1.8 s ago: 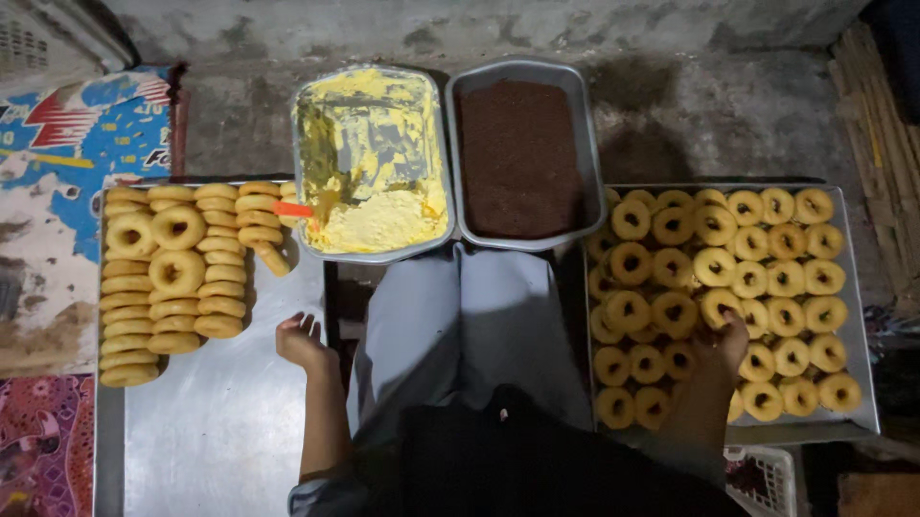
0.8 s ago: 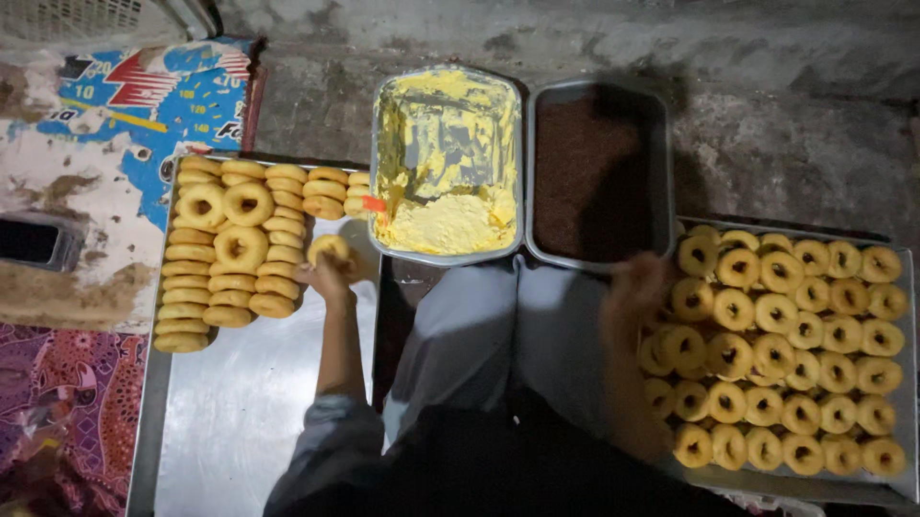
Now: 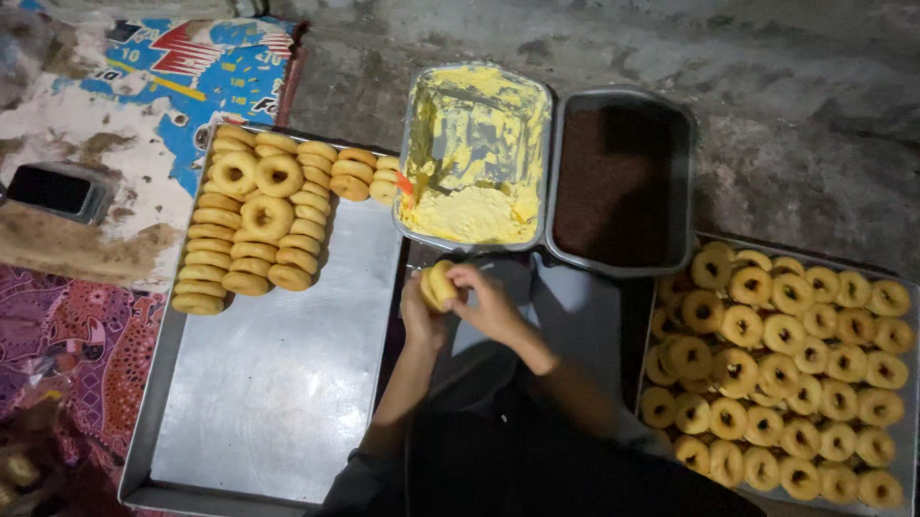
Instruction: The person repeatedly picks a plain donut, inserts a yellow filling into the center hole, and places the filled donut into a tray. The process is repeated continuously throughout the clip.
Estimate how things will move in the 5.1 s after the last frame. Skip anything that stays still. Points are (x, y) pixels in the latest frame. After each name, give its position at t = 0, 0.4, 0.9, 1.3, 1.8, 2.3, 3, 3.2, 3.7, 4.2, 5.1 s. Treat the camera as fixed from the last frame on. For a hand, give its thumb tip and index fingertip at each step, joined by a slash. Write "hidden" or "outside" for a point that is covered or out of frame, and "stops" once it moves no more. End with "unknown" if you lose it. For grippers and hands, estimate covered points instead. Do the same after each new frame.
golden ring donut: (433, 289) (418, 270) (428, 263) (430, 262) (430, 257) (436, 256) (455, 258) (461, 258) (526, 250) (579, 221) (708, 270)
golden ring donut: (446, 280) (452, 225) (461, 223) (471, 219) (478, 219) (476, 216) (466, 232) (477, 239) (576, 219) (629, 227) (733, 254)
left hand: (413, 274)/(432, 270) (387, 262)/(415, 255) (404, 259)/(425, 249) (410, 264)/(427, 247) (415, 265)/(427, 250) (410, 255)/(430, 242) (438, 254)/(451, 237) (451, 253)/(464, 238) (511, 244)/(523, 238) (576, 226)/(577, 215) (605, 225)/(608, 212)
right hand: (448, 299)/(451, 271) (449, 247)/(443, 230) (454, 245)/(452, 225) (463, 237)/(460, 215) (470, 234)/(464, 215) (462, 232)/(459, 211) (462, 254)/(461, 234) (480, 263)/(475, 246) (567, 244)/(574, 225) (642, 235)/(638, 225) (742, 268)/(727, 257)

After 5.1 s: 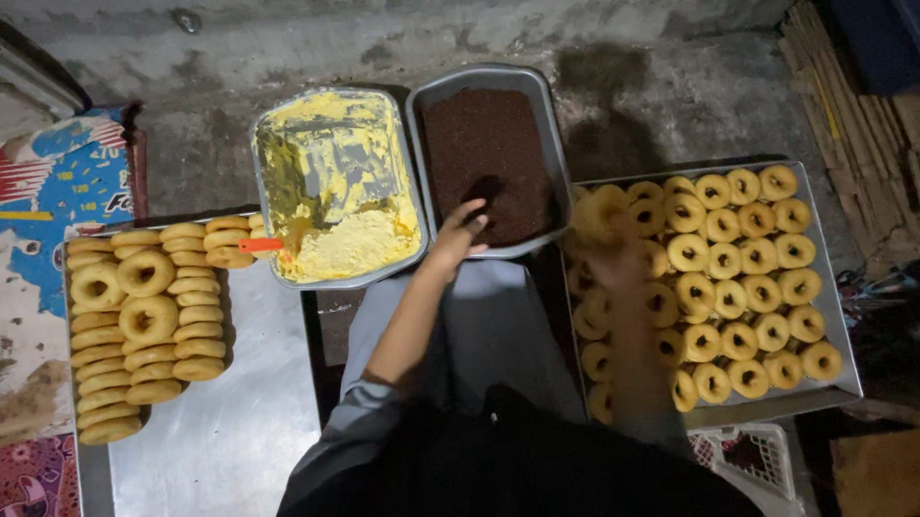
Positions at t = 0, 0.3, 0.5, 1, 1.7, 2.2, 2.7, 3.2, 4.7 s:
golden ring donut: (598, 227) (775, 308) (729, 336) hidden hidden hidden hidden hidden hidden
golden ring donut: (602, 211) (784, 301) (740, 332) (623, 352) stops
golden ring donut: (198, 369) (198, 369) (198, 369) (198, 369) (199, 374) (381, 346) (345, 310) (317, 310) (353, 258)
golden ring donut: (200, 349) (200, 349) (200, 349) (200, 349) (201, 359) (356, 336) (350, 333) (337, 319) (338, 308)
left hand: (481, 219)/(483, 204) (380, 255)/(378, 235) (310, 308)/(304, 295) (264, 365)/(256, 355) (208, 348)/(174, 371) (351, 348)/(323, 345) (316, 329)/(332, 324) (306, 323)/(322, 303) (309, 324)/(322, 303)
right hand: (623, 217)/(609, 209) (782, 303)/(781, 291) (742, 335)/(743, 321) (630, 354)/(625, 347) (629, 333)/(647, 327) (388, 341)/(388, 324) (357, 319)/(343, 294) (335, 318)/(318, 303) (350, 273)/(337, 256)

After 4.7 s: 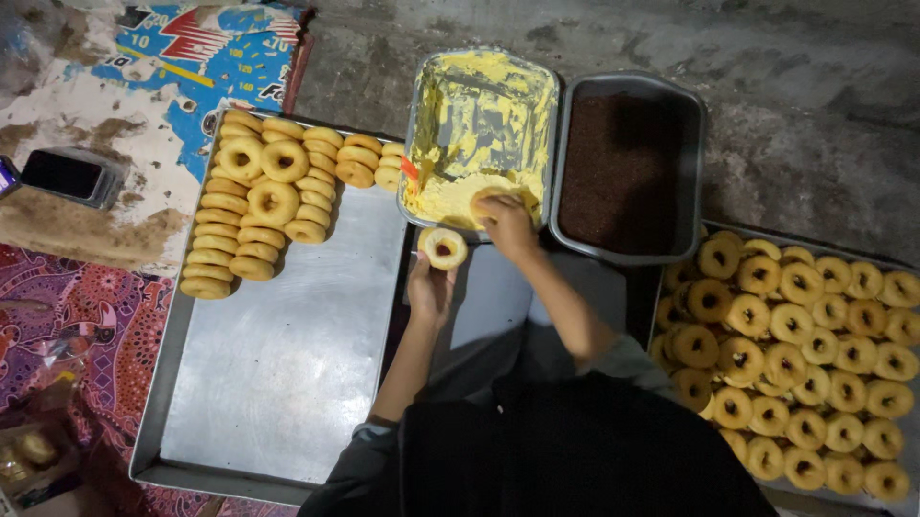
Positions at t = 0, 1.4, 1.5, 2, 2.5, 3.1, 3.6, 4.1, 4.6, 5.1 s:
golden ring donut: (489, 205) (650, 215) (646, 199) (675, 213) (779, 441) (683, 437) (681, 439) (681, 439) (681, 439) hidden
golden ring donut: (444, 248) (597, 204) (599, 208) (655, 216) (764, 444) hidden hidden hidden hidden hidden
golden ring donut: (273, 201) (273, 201) (273, 201) (273, 201) (273, 201) (273, 201) (271, 201) (290, 160) (475, 307) (456, 265)
golden ring donut: (285, 159) (285, 159) (285, 159) (285, 159) (285, 159) (285, 159) (285, 159) (307, 160) (484, 276) (439, 282)
left hand: (421, 252)/(437, 238) (581, 202)/(587, 203) (579, 203)/(592, 203) (615, 213)/(607, 201) (546, 226)/(536, 198) (371, 243)/(349, 232) (273, 200)/(248, 227) (295, 158)/(266, 169) (466, 300)/(454, 269) (425, 280)/(443, 271)
right hand: (478, 218)/(475, 199) (653, 224)/(656, 213) (638, 216)/(648, 202) (677, 224)/(668, 211) (786, 447)/(774, 424) (693, 425)/(684, 418) (739, 435)/(761, 428) (725, 383)/(744, 374) (511, 288)/(508, 269) (458, 269)/(464, 253)

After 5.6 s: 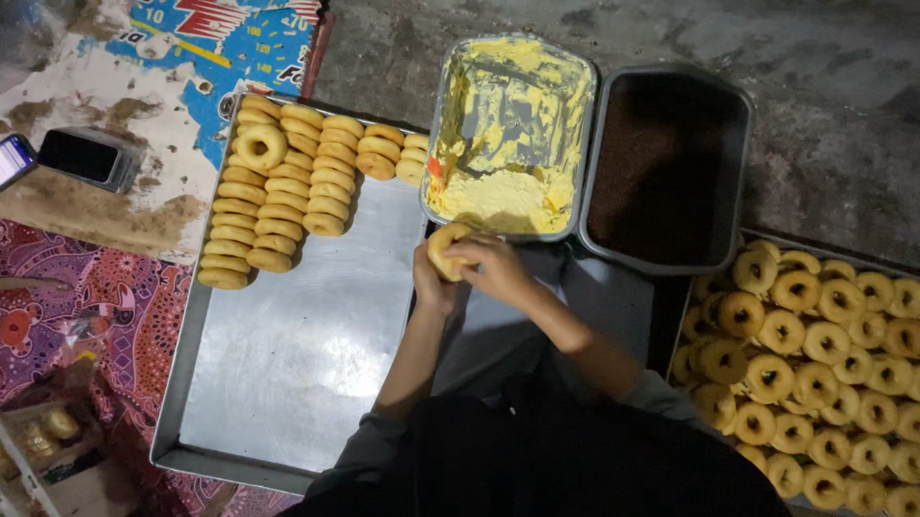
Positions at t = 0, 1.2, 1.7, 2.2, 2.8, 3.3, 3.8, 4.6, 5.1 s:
golden ring donut: (454, 244) (506, 198) (520, 236) (651, 221) (682, 214) (663, 189) (838, 350) (755, 416) (761, 422)
golden ring donut: (444, 258) (451, 251) (475, 248) (589, 233) (621, 200) (646, 206) (811, 355) hidden hidden
left hand: (423, 244)/(448, 234) (425, 246)/(447, 234) (446, 240)/(472, 230) (577, 226)/(585, 228) (600, 192)/(612, 196) (622, 195)/(639, 192) (615, 199)/(613, 171) (358, 249)/(331, 243) (335, 213)/(311, 227)
right hand: (466, 265)/(457, 245) (495, 226)/(483, 209) (514, 258)/(508, 237) (633, 234)/(638, 214) (681, 229)/(684, 217) (681, 199)/(702, 178) (842, 376)/(833, 355) (775, 414)/(774, 407) (731, 345)/(756, 342)

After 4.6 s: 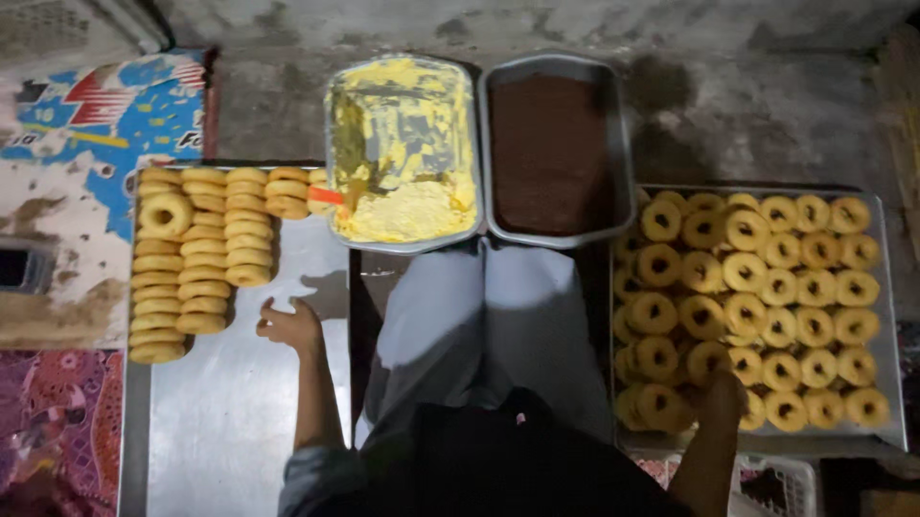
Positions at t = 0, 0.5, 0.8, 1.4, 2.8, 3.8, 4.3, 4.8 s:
golden ring donut: (249, 274) (261, 291) (368, 297) (395, 266) (381, 260) (413, 241) (574, 199) (560, 179)
golden ring donut: (249, 258) (269, 280) (386, 284) (391, 290) (384, 271) (406, 257) (521, 197) (526, 194)
left hand: (296, 299)/(266, 300) (263, 270)/(242, 290) (385, 304)/(345, 301) (359, 284)/(379, 278) (368, 273)/(382, 256) (388, 264)/(404, 249) (523, 216)/(516, 205) (508, 197)/(523, 192)
right hand: (724, 355)/(725, 348) (662, 300)/(684, 292) (477, 299)/(476, 281) (404, 293)/(390, 273) (399, 275)/(388, 258) (430, 261)/(417, 243) (587, 196)/(582, 190) (563, 194)/(566, 179)

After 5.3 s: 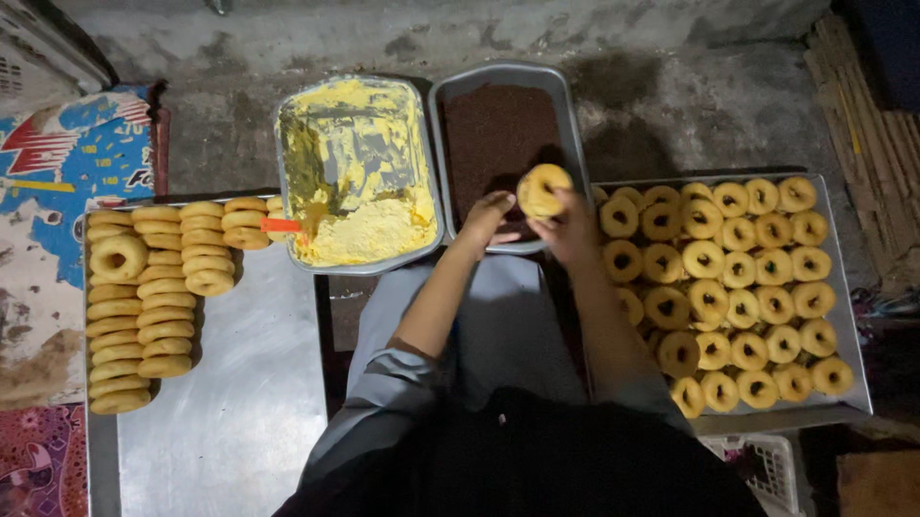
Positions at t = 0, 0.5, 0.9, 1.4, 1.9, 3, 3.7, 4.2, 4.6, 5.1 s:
golden ring donut: (546, 190) (763, 338) (719, 340) stops
golden ring donut: (536, 200) (751, 343) hidden hidden hidden hidden hidden hidden hidden hidden
golden ring donut: (210, 281) (210, 281) (210, 281) (209, 287) (352, 314) (347, 294) (346, 298) (361, 286) (456, 236) (483, 188)
golden ring donut: (208, 266) (208, 266) (208, 266) (211, 277) (384, 322) (376, 240) (342, 285) (366, 267) (499, 210) (531, 205)
left hand: (508, 199)/(507, 193) (349, 257)/(341, 248) (241, 315)/(217, 323) (216, 275)/(180, 290) (339, 323)/(338, 306) (319, 308)/(336, 289) (320, 302)/(337, 282) (330, 293)/(350, 273) (441, 236)/(453, 233) (476, 194)/(476, 191)
right hand: (564, 187)/(552, 178) (771, 330)/(761, 323) (729, 326)/(726, 337) (695, 281)/(710, 280) (388, 298)/(383, 286) (371, 258)/(353, 251) (354, 300)/(342, 290) (374, 291)/(362, 277) (490, 225)/(490, 212) (546, 203)/(538, 194)

